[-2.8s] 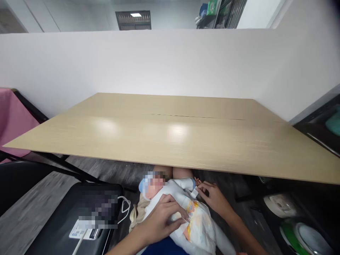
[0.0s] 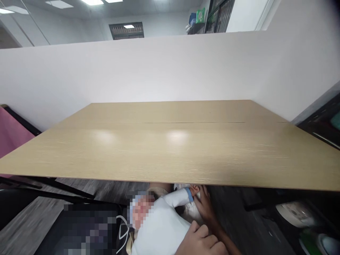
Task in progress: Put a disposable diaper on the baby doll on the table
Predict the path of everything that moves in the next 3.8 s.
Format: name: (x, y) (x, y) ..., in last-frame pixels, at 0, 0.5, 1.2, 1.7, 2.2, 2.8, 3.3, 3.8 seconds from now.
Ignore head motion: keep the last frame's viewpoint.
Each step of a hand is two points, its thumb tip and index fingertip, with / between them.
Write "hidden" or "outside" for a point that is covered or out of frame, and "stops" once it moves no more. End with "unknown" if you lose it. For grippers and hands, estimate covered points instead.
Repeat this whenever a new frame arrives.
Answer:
baby doll in white clothes: (167, 237) (165, 230) (159, 230) (171, 228) (198, 197) (187, 158) (179, 132) (178, 123)
white disposable diaper: (190, 202) (194, 220) stops
left hand: outside/(220, 253) (187, 222)/(196, 217) (156, 227)/(150, 202) (146, 231)/(142, 211) (160, 183)/(163, 169) (161, 148)/(155, 146) (159, 124)/(154, 122) (158, 118)/(155, 114)

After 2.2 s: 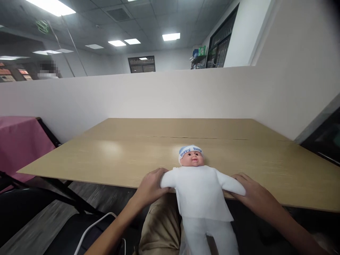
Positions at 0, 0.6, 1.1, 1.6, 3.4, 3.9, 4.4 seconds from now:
baby doll in white clothes: (202, 205) (191, 163) (183, 138) (181, 130) (184, 135) stops
left hand: (167, 189)/(170, 176) (168, 159)/(162, 157) (167, 138)/(162, 136) (166, 133)/(163, 129) outside (100, 250)/(93, 249) (103, 241)/(91, 249)
right hand: (228, 187)/(228, 186) (212, 162)/(213, 160) (200, 139)/(201, 137) (197, 134)/(200, 130) (223, 225)/(222, 220) (215, 217)/(215, 212) (214, 219)/(213, 215)

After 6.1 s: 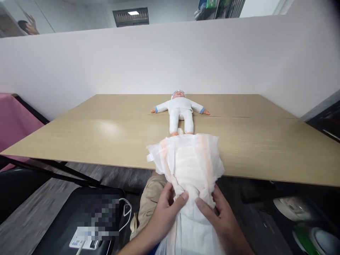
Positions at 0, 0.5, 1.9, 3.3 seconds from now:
baby doll in white clothes: (181, 110) (181, 110) (179, 110) (178, 103)
white disposable diaper: (190, 193) (181, 174) (180, 155) (177, 121)
left hand: (188, 193)/(187, 181) (179, 177)/(179, 175) (185, 134)/(190, 133) (185, 113)/(188, 106)
right hand: (197, 198)/(196, 183) (193, 180)/(202, 175) (174, 159)/(171, 145) unknown

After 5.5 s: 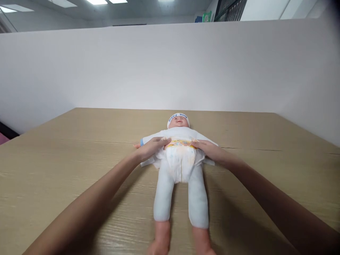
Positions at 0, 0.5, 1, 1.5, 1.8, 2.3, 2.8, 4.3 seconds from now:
white disposable diaper: (180, 160) (185, 167) (184, 172) (182, 173) (182, 171) (177, 172) (182, 173) (184, 174)
left hand: (174, 139)/(169, 149) (185, 144)/(183, 142) (204, 165)/(198, 151) (200, 168)/(196, 139) (166, 153)/(163, 144) (151, 166)/(142, 170) (178, 140)/(175, 149) (181, 192)/(176, 192)
right hand: (191, 140)/(187, 146) (209, 162)/(215, 165) (211, 154)/(214, 163) (197, 165)/(191, 152) (196, 165)/(189, 152) (167, 155)/(178, 156) (171, 149)/(178, 156) (190, 194)/(192, 194)

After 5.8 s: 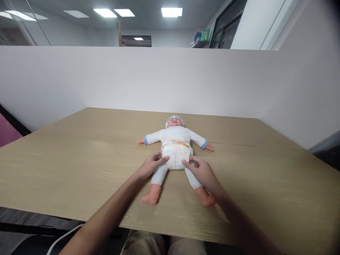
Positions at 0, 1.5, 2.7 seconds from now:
left hand: (170, 157)/(170, 158) (193, 151)/(189, 142) (190, 151)/(187, 136)
right hand: (183, 160)/(186, 166) (197, 138)/(202, 146) (192, 158)/(190, 139)

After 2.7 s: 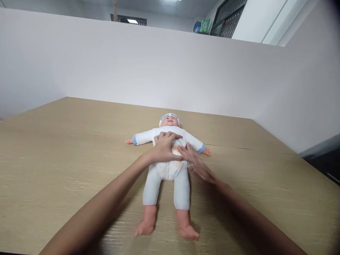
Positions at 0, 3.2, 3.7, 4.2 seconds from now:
baby doll in white clothes: (169, 156) outside outside hidden
white disposable diaper: (171, 165) outside stops
right hand: (188, 167)/(186, 144) outside outside unknown

